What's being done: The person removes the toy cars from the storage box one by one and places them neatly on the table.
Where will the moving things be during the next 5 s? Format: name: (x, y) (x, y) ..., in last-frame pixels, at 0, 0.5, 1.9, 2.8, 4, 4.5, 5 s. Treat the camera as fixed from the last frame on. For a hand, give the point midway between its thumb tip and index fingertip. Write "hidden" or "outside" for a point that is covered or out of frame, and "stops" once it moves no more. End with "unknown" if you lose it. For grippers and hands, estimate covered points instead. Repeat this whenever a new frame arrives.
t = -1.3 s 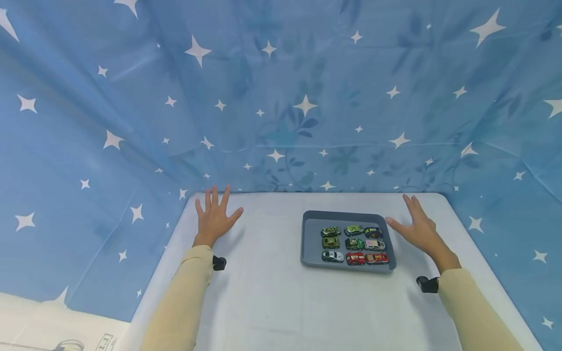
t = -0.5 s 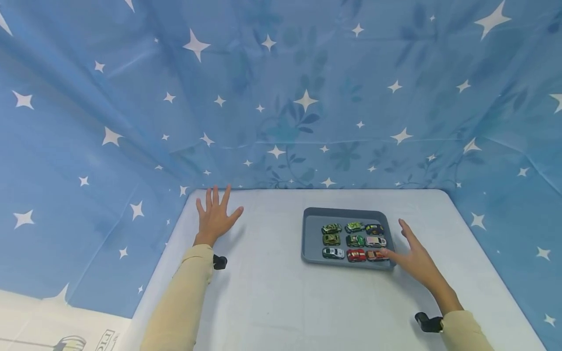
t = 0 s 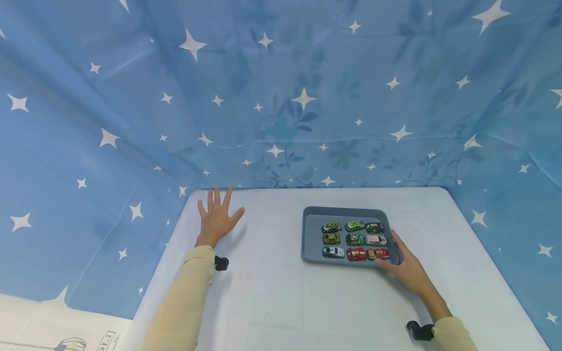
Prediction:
green patterned toy car: (331, 227) (331, 227) (331, 227) (331, 227) (333, 226) (332, 225) (328, 214)
left hand: (240, 198) (253, 197) (338, 204) (344, 220) (341, 227) (340, 225) (336, 216)

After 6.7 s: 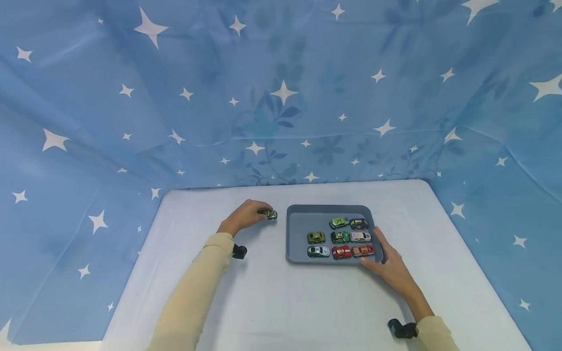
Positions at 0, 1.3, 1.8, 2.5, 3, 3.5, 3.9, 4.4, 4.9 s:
left hand: (274, 215) (273, 223) (276, 215) (281, 202) (297, 197) (310, 197) (318, 202) (325, 215) (327, 225)

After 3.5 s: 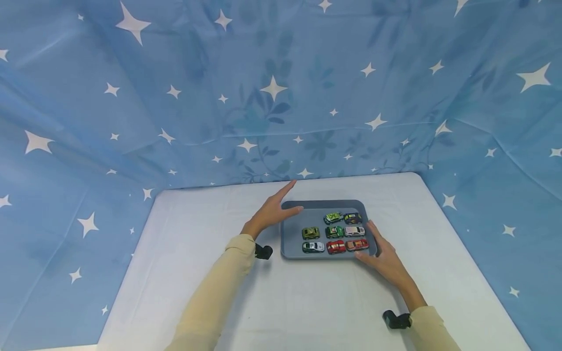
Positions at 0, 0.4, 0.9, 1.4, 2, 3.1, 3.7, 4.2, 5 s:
olive green toy car: (311, 232) (311, 232) (311, 232) (311, 232) (310, 232) (312, 230) (303, 222) (288, 215) (262, 220)
left hand: (303, 194) (311, 198) (319, 211) (321, 221) (321, 230) (321, 230) (312, 222) (297, 216) (269, 219)

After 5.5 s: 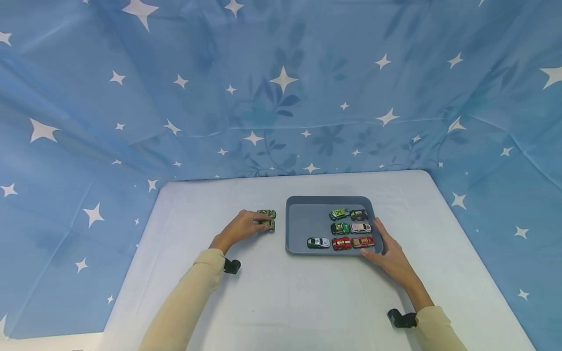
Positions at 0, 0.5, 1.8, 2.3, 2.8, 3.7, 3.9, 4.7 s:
left hand: (274, 225) (273, 229) (272, 226) (258, 206) (259, 203) (292, 196) (298, 197) (322, 207)

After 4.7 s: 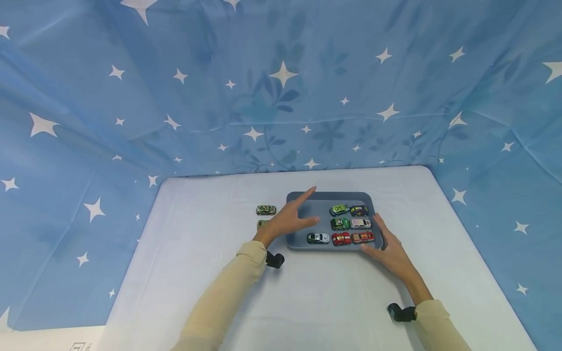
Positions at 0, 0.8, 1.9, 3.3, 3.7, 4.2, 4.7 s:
white and green toy car: (318, 238) (318, 238) (318, 238) (320, 236) (320, 235) (305, 227) (289, 222)
left hand: (322, 203) (330, 219) (334, 229) (330, 238) (330, 237) (315, 229) (299, 224)

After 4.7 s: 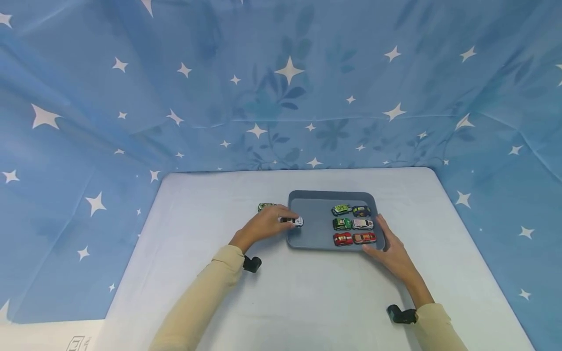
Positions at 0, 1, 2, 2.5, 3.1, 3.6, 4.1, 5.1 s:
white and green toy car: (292, 221) (266, 233) (264, 241) (264, 242) (266, 243) (266, 243) (266, 243) hidden
left hand: (301, 223) (274, 234) (274, 243) (273, 244) (269, 223) (277, 206) (297, 201) (330, 197)

